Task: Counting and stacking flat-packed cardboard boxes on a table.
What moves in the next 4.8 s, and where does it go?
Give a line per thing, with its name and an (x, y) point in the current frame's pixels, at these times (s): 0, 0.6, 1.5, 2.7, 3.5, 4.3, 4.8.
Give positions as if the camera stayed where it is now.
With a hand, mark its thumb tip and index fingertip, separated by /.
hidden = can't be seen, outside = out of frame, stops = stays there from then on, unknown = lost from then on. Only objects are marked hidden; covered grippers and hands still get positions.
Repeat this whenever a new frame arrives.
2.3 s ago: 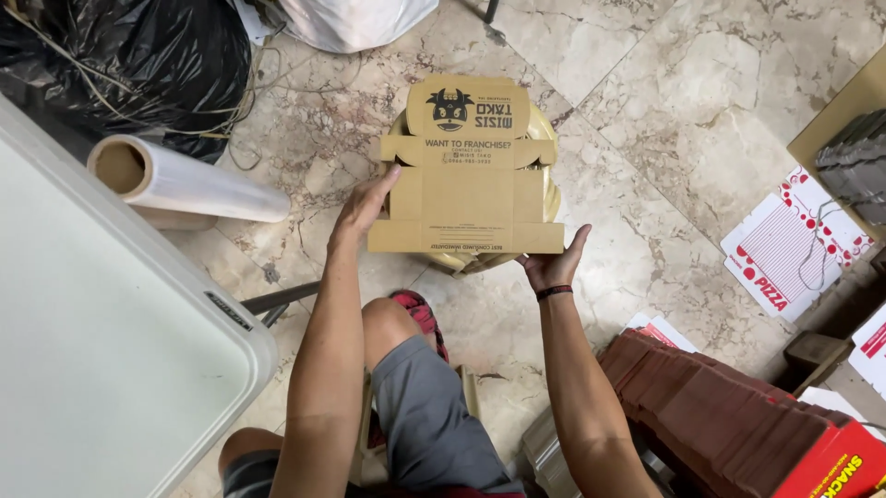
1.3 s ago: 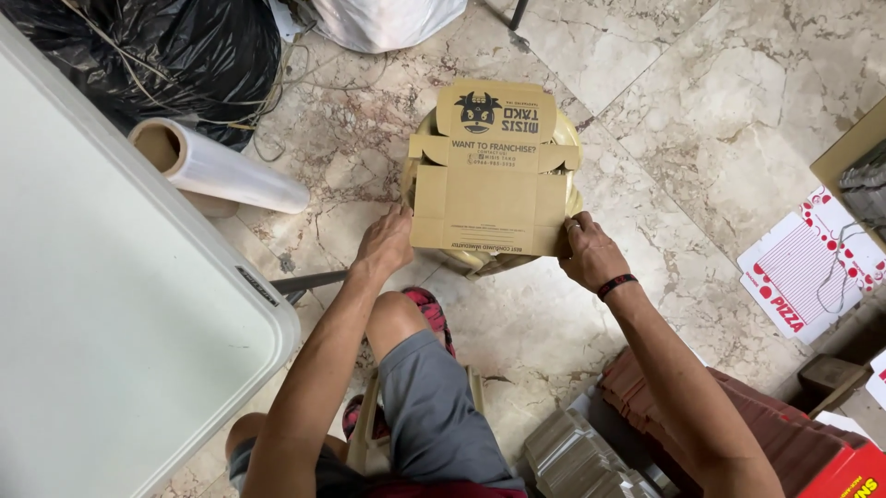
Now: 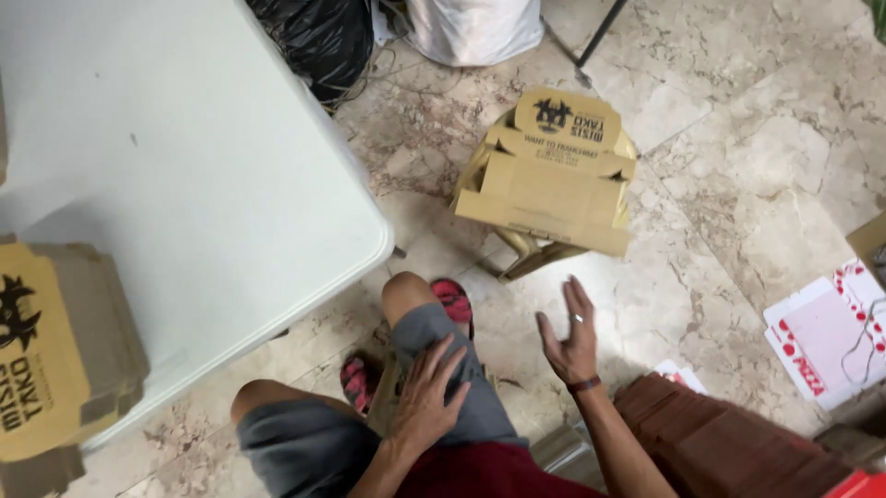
bundle of flat brown Misis Tako boxes: (35, 353) (35, 353) (36, 295) (180, 334) (321, 463) (344, 445) (306, 473)
left hand: (468, 383)/(469, 348) (322, 496)/(319, 461) outside outside outside outside/(279, 482) outside
right hand: (543, 316)/(568, 286) (436, 389)/(446, 355) (32, 379)/(100, 306) (187, 360)/(207, 358) (305, 482)/(353, 413) (231, 456)/(271, 433) outside/(263, 449)

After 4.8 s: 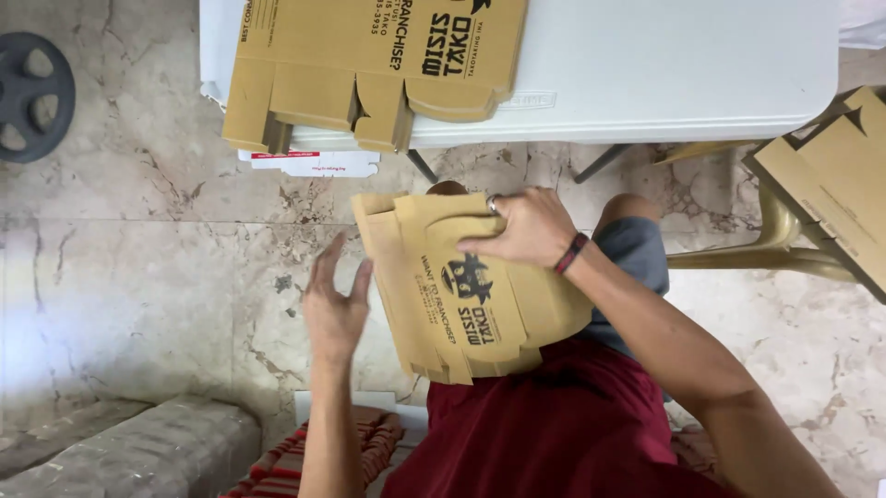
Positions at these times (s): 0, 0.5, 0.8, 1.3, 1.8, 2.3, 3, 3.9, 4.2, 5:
bundle of flat brown Misis Tako boxes: (464, 288) (466, 346) (475, 347) (482, 361) (478, 368) (480, 365) (480, 353) (484, 337) (480, 340) (477, 341)
left hand: (379, 270)/(348, 240) (429, 305)/(421, 326) (424, 286)/(427, 313) (413, 299)/(413, 333) (389, 311)/(399, 343) (380, 311)/(393, 341) (388, 298)/(399, 331) (384, 292)/(389, 327) (380, 300)/(389, 333) (377, 297)/(386, 328)
right hand: (460, 251)/(507, 235) (463, 376)/(498, 326) (463, 370)/(493, 326) (536, 341)/(525, 295) (592, 379)/(564, 358) (573, 364)/(557, 356) (565, 328)/(552, 320) (563, 344)/(539, 321) (560, 340)/(537, 317) (604, 343)/(540, 306)

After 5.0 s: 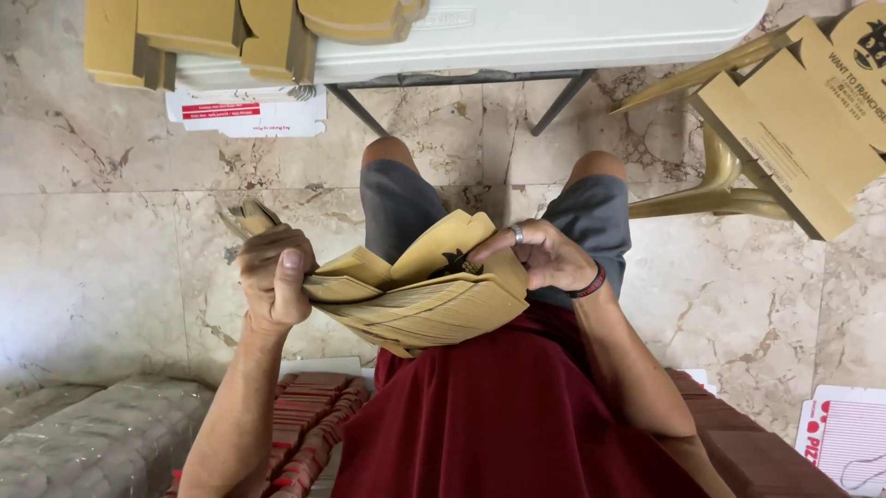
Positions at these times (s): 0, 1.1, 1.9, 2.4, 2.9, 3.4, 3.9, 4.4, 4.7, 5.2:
right hand: (528, 282)/(467, 250) (488, 285)/(476, 272) (482, 267)/(481, 248) (495, 303)/(469, 263) (493, 297)/(471, 264) (491, 298)/(467, 265) (492, 282)/(466, 267) (488, 313)/(463, 271) (486, 307)/(463, 271) (484, 291)/(461, 259)

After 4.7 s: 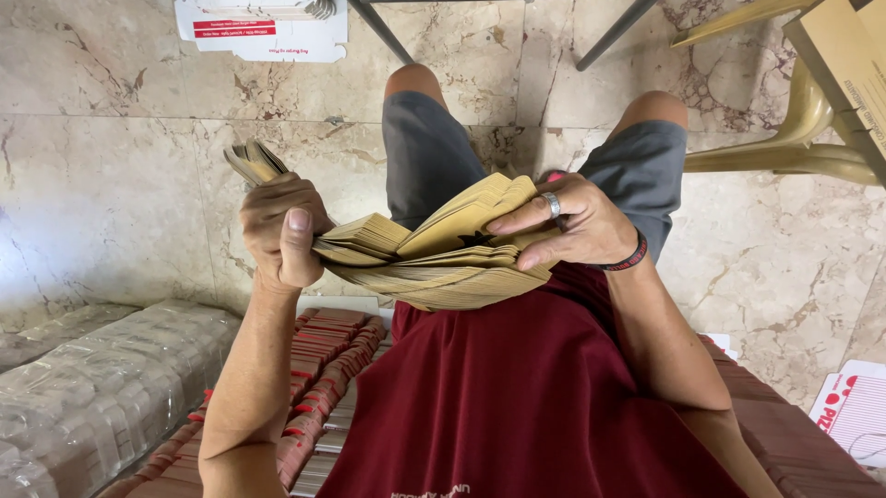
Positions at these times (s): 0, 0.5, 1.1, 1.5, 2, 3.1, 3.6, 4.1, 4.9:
left hand: (295, 211)/(322, 243) (297, 206)/(325, 239) (296, 209)/(324, 240) (298, 207)/(325, 240) (304, 204)/(314, 238) (304, 200)/(309, 236) (304, 199)/(311, 235) (305, 194)/(317, 231) (309, 181)/(323, 220)
right hand: (515, 270)/(493, 228) (514, 253)/(492, 216) (508, 276)/(489, 223) (501, 232)/(497, 212) (503, 276)/(485, 219) (501, 271)/(478, 217) (496, 221)/(486, 202) (491, 282)/(471, 216) (487, 243)/(475, 215)

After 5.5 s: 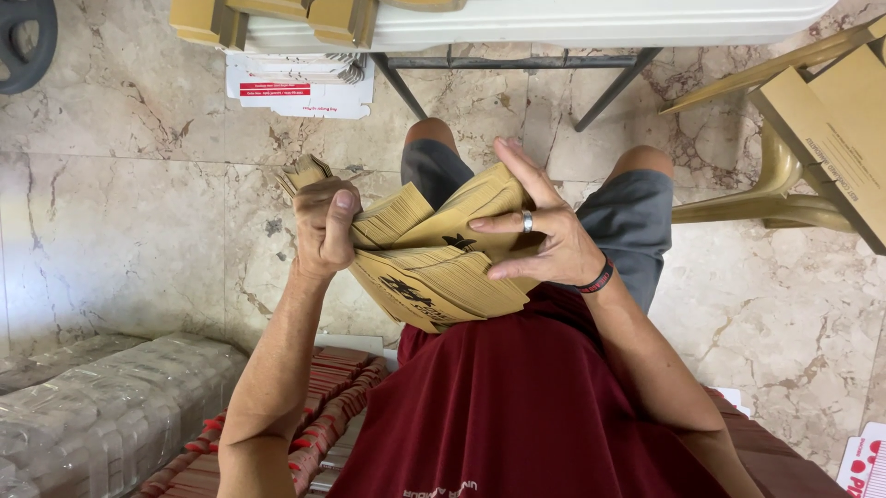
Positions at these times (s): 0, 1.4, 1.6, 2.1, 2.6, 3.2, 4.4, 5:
right hand: (488, 278)/(476, 232) (480, 280)/(469, 243) (480, 280)/(469, 241) (478, 250)/(453, 249) (472, 282)/(459, 241) (473, 252)/(451, 246) (470, 282)/(457, 243) (468, 267)/(458, 245)

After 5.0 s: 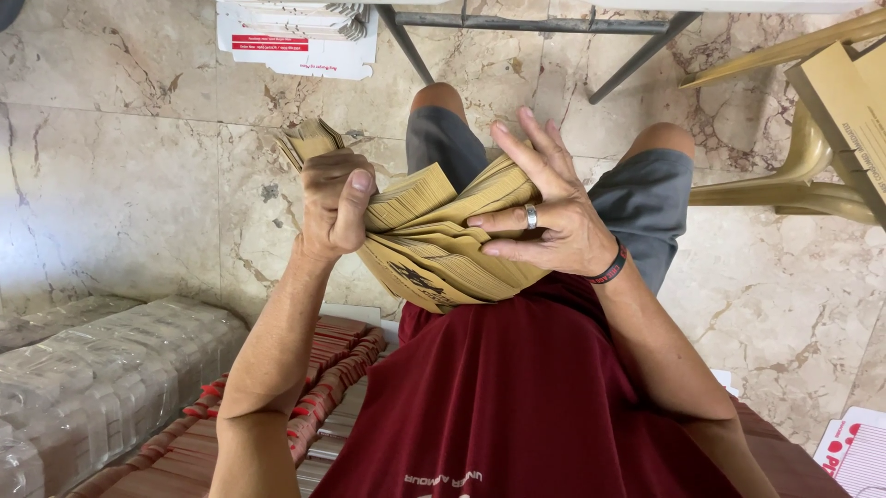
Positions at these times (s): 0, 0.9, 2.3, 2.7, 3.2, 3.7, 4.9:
left hand: (358, 172)/(368, 208) (369, 172)/(355, 212) (374, 170)/(356, 208) (377, 171)/(360, 210) (379, 175)/(364, 212) (381, 179)/(361, 215) (457, 146)/(438, 191)
right hand: (480, 250)/(471, 227) (472, 272)/(461, 232) (470, 263)/(460, 224) (472, 245)/(462, 227) (458, 276)/(454, 235) (468, 269)/(456, 236) (517, 222)/(486, 74)

